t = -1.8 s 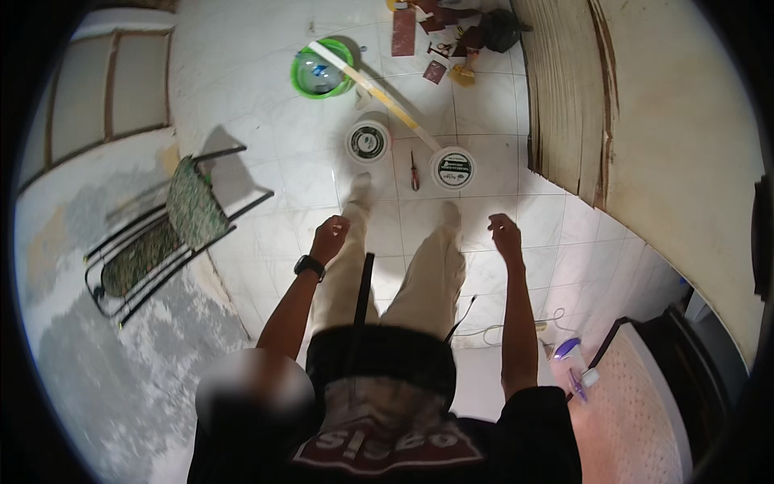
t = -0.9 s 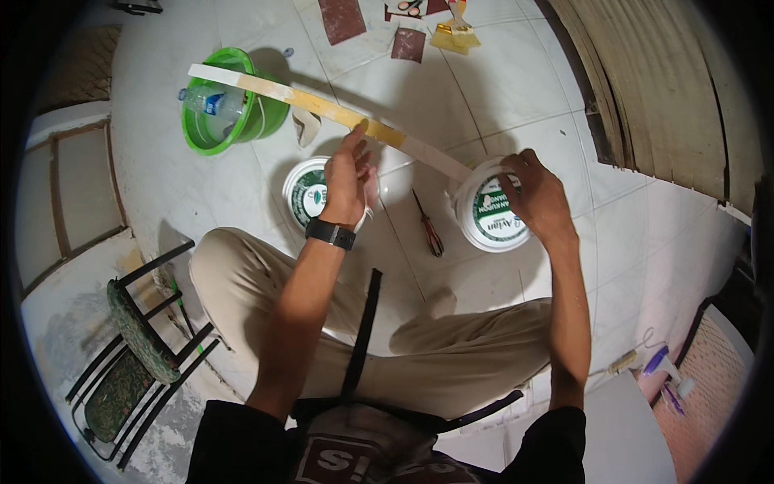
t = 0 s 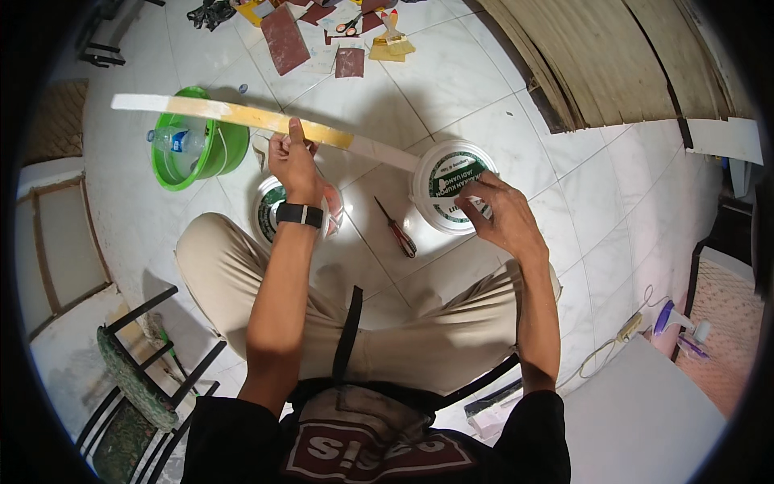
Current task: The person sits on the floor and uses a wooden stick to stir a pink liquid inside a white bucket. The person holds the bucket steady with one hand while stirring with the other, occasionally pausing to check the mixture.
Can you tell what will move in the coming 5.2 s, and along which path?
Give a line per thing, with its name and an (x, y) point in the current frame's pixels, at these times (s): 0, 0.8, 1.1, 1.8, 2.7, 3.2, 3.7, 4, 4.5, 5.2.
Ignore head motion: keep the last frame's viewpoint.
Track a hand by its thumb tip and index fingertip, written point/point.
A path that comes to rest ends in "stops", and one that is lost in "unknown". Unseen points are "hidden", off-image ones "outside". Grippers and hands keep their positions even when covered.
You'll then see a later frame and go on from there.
long yellow and white wooden stick: (290, 126) (300, 103) (308, 99) (302, 87) (267, 105) (329, 64) (510, 54) (527, 87) (538, 76) (530, 129)
white bucket lid with green label: (460, 188) (453, 187) (462, 188) (497, 212) (412, 97) (408, 111) stops
left hand: (292, 119)/(294, 134) (297, 105)/(296, 112) (306, 103)/(303, 109) (284, 82)/(284, 90) (277, 104)/(265, 105) (368, 92)/(351, 88) (515, 125)/(507, 101) (514, 165)/(518, 135) (600, 184)/(582, 113) (572, 180)/(552, 157)
right hand: (466, 207)/(463, 197) (448, 190)/(456, 158) (457, 157)/(446, 141) (539, 226)/(534, 211) (413, 109)/(403, 105) (305, 39)/outside (501, 53)/(495, 36) (536, 103)/(544, 122) (500, 94)/(502, 115) (490, 134)/(492, 158)

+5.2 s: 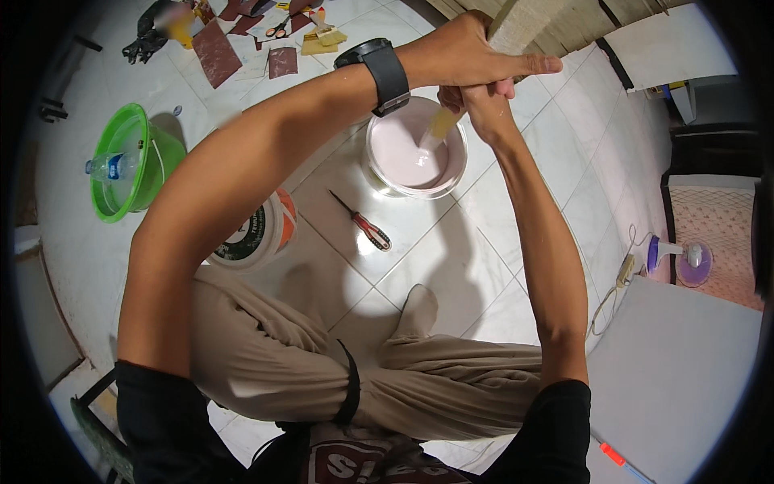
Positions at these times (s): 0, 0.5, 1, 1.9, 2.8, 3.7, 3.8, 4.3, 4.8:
long yellow and white wooden stick: (481, 75) (464, 70) (465, 74) (448, 75) (438, 67) (441, 63) (427, 58) (480, 82) (441, 75)
left hand: (551, 70)/(519, 68) (534, 57)/(502, 66) (527, 52)/(499, 69) (508, 40)/(481, 54) (486, 32)/(468, 53) (493, 33)/(467, 54) (487, 33)/(467, 32) (513, 62)/(489, 61) (466, 44)/(447, 53)
right hand: (448, 63)/(455, 93) (424, 59)/(433, 72) (420, 58)/(426, 66) (412, 53)/(411, 69) (404, 56)/(406, 72) (407, 49)/(412, 57) (399, 73)/(405, 76) (460, 84)/(454, 92) (415, 100)/(413, 100)

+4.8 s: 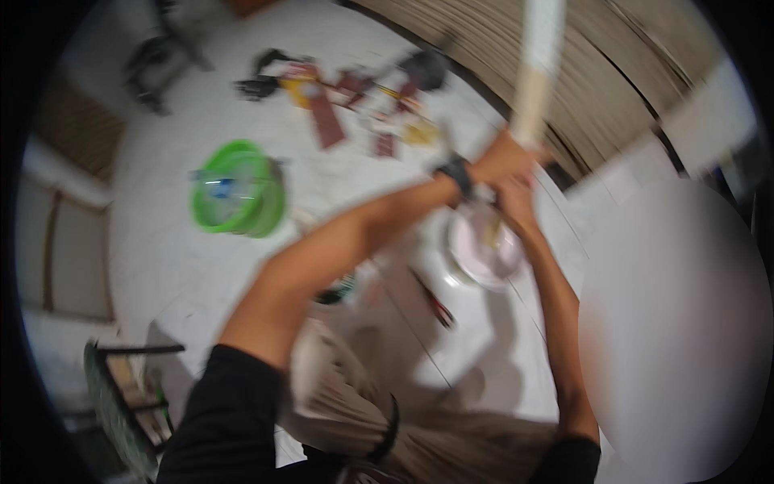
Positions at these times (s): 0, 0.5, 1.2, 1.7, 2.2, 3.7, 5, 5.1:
long yellow and white wooden stick: (514, 173) (511, 160) (527, 178) (530, 179) (527, 175) (521, 163) (544, 193) (544, 192)
left hand: (534, 150)/(520, 156) (552, 146)/(527, 161) (566, 167)/(545, 177) (575, 162)/(558, 166) (571, 163)/(552, 168) (566, 163)/(544, 164) (589, 169)/(572, 179) (593, 172)/(576, 178)
right hand: (491, 192)/(490, 192) (485, 157)/(491, 161) (500, 160)/(513, 153) (500, 160)/(509, 155) (496, 157)/(503, 159) (486, 170)/(486, 183) (515, 180)/(519, 201) (520, 175)/(520, 197)

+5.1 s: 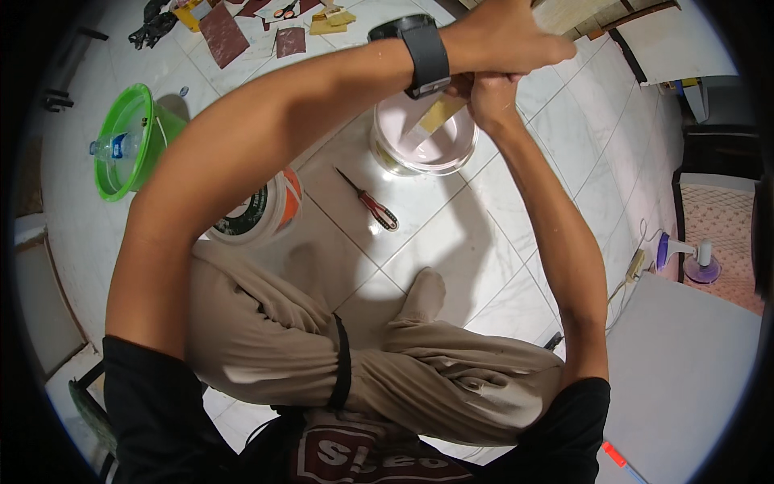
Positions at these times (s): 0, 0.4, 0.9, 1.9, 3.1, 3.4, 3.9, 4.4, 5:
long yellow and white wooden stick: (496, 60) (550, 12) (501, 62) (504, 25) (477, 35) (480, 51) (487, 58) (481, 54) (484, 52)
left hand: (564, 35)/(539, 43) (670, 4)/(637, 20) (567, 55)/(544, 52) outside/(574, 9) (541, 20)/(516, 24) (551, 37)/(527, 45) (544, 21)/(523, 30) (552, 38)/(525, 39) (545, 45)/(535, 32)
right hand: (459, 44)/(463, 70) outside/(528, 14) (465, 47)/(469, 71) outside/(483, 27) (442, 25)/(448, 46) (439, 28)/(443, 51) (435, 45)/(439, 47) (438, 47)/(443, 50) (442, 49)/(445, 49)

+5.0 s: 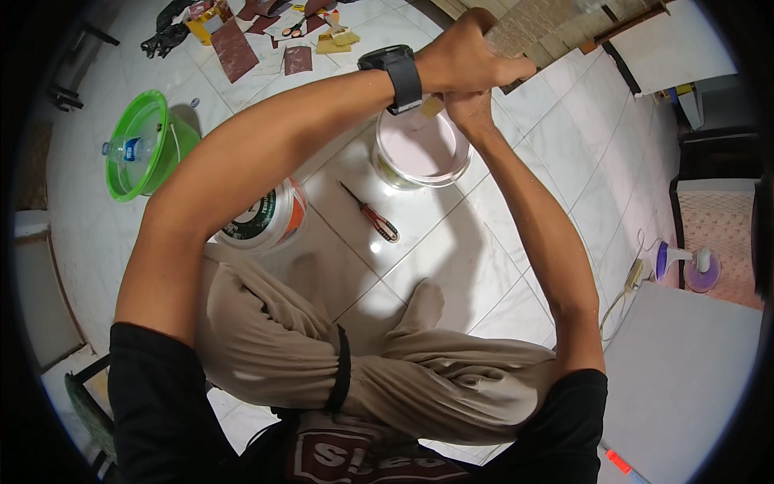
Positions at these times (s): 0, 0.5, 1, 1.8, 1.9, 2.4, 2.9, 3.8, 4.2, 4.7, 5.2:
long yellow and white wooden stick: (473, 70) (469, 66) (465, 63) (455, 56) (456, 60) (470, 63) (468, 63) (453, 58) (475, 77) (479, 77) (519, 85)
left hand: (525, 60)/(517, 49) (527, 48)/(511, 51) (520, 45)/(509, 51) (498, 49)/(487, 56) (502, 40)/(490, 50) (520, 49)/(501, 58) (517, 47)/(506, 58) (524, 40)/(513, 47) (527, 60)/(510, 71) (527, 64)/(515, 70) outside
right hand: (435, 68)/(438, 69) (432, 59)/(435, 67) (428, 59)/(432, 71) (431, 58)/(440, 75) (420, 58)/(432, 77) (435, 58)/(441, 77) (442, 58)/(443, 76) (424, 57)/(432, 52) (441, 64)/(446, 86) (444, 70)/(447, 81) (490, 61)/(493, 76)

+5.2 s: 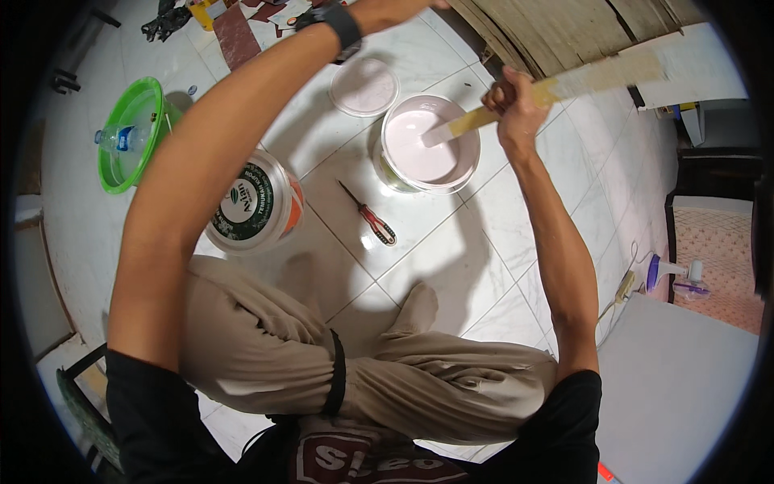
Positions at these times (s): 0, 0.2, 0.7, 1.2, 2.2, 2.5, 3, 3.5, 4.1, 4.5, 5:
long yellow and white wooden stick: (532, 96) (540, 123) (567, 102) (549, 116) (696, 121) (695, 116) (540, 102) (546, 121) (674, 122) (677, 118) (647, 99)
left hand: outside (341, 17)/(331, 19) (292, 65)/(283, 69) (296, 70)/(280, 73) (304, 70)/(296, 68) stops
right hand: (505, 68)/(506, 84) (519, 91)/(527, 117) (560, 72)/(559, 99) (541, 85)/(546, 114) (701, 95)/(707, 137) (703, 94)/(706, 135) (517, 74)/(522, 103) (541, 89)/(543, 119) (680, 92)/(681, 135) (681, 86)/(685, 135) (641, 58)/(646, 105)

